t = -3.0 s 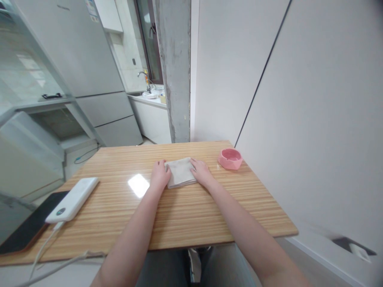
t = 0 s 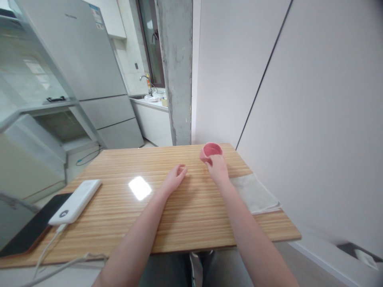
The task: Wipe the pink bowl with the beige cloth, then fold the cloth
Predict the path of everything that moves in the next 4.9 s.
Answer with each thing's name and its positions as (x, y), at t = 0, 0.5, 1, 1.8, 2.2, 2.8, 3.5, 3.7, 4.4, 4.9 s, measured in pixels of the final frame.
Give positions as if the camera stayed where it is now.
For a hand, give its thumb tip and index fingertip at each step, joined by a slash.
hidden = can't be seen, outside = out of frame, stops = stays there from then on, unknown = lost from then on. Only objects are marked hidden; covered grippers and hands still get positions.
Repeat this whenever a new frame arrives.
beige cloth: (253, 194) (253, 194) (253, 194) (253, 194) (246, 193) (108, 213) (98, 213) stops
pink bowl: (211, 153) (161, 166) (120, 170) (125, 173) stops
left hand: (186, 168)/(186, 167) (153, 166)/(156, 164) (111, 175)/(105, 173) (114, 175)/(115, 178) (112, 167)/(101, 161) (127, 215)/(134, 203) (187, 179)/(191, 170) (190, 181)/(192, 179) (172, 169)/(175, 163) (136, 170)/(131, 169)
right hand: (207, 162)/(206, 162) (180, 176)/(175, 169) (183, 176)/(179, 173) (213, 178)/(212, 172) (246, 188)/(249, 184) (186, 182)/(181, 181) (189, 175)/(183, 164) (186, 178)/(180, 170) (187, 171)/(184, 161) (188, 167)/(186, 161)

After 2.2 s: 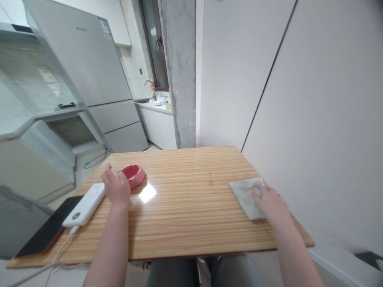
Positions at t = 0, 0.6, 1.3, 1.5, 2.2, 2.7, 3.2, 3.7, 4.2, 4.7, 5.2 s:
beige cloth: (254, 197) (118, 216) (110, 216) (110, 216) (110, 216) (110, 216) (110, 216) (110, 216) (110, 216) (145, 216) (192, 199)
pink bowl: (132, 176) (132, 176) (132, 176) (132, 176) (132, 176) (131, 176) (185, 167) (194, 178) (195, 179) (196, 175) (196, 175)
left hand: (121, 171)/(110, 165) (136, 218)/(141, 206) (194, 182)/(197, 173) (196, 185)/(198, 183) (179, 173)/(181, 166) (143, 174)/(139, 172) (187, 175)/(187, 176) (193, 189)/(191, 192) (127, 192)/(126, 187) (137, 204)/(133, 194) (186, 181)/(184, 180)
right hand: (254, 192)/(257, 187) (192, 186)/(188, 184) (195, 178)/(189, 167) (193, 181)/(186, 173) (193, 174)/(190, 164) (194, 170)/(192, 164) (205, 161)/(204, 154) (198, 172)/(194, 167) (198, 167)/(193, 166) (205, 162)/(197, 162) (193, 171)/(191, 161)

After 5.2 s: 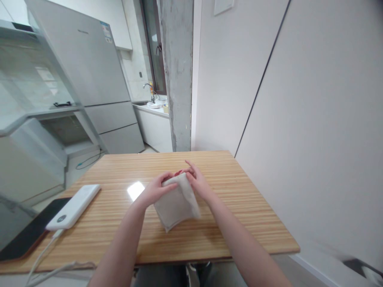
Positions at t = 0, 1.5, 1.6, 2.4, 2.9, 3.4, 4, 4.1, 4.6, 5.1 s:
beige cloth: (178, 203) (181, 172) (181, 174) (185, 173) stops
pink bowl: (180, 174) hidden (171, 170) (175, 169) stops
right hand: (184, 175)/(183, 165) (178, 183)/(176, 183) (178, 183)/(176, 183) (178, 182)/(175, 180) stops

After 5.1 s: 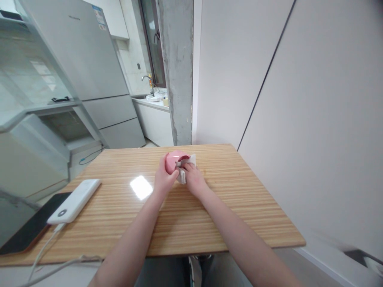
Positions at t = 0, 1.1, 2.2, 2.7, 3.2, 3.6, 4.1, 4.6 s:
beige cloth: (186, 167) (186, 167) (185, 171) (185, 171) (184, 171) (182, 173) stops
left hand: (177, 167)/(168, 154) (179, 164)/(168, 156) (178, 164)/(167, 157) (177, 163)/(165, 160) (179, 164)/(166, 158) (177, 166)/(173, 160) (172, 163)/(169, 157) (171, 164)/(167, 158)

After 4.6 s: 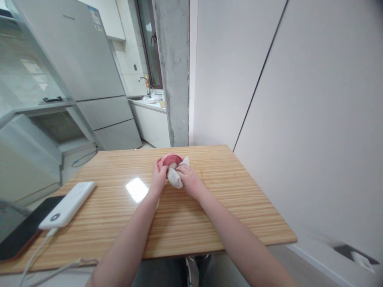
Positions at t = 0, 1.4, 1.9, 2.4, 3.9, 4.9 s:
beige cloth: (177, 173) (190, 161) (187, 163) (182, 164) (181, 165) (185, 163)
pink bowl: (171, 164) hidden (179, 168) (176, 167) (176, 167) (179, 167)
right hand: (177, 179)/(173, 176) (189, 168)/(187, 158) (188, 171)/(182, 164) (186, 173)/(180, 168) (186, 175)/(180, 170) (188, 174)/(183, 167)

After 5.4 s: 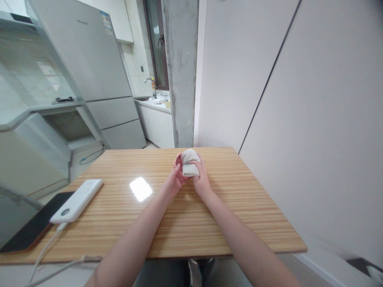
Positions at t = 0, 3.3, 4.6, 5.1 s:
beige cloth: (190, 162) (202, 165) (196, 164) (194, 168)
left hand: (180, 164)/(181, 155) (182, 167)/(180, 168) (176, 164)/(178, 163) (176, 165)/(176, 165)
right hand: (194, 174)/(189, 164) (197, 164)/(193, 162) (194, 163)/(188, 168) (193, 163)/(188, 167)

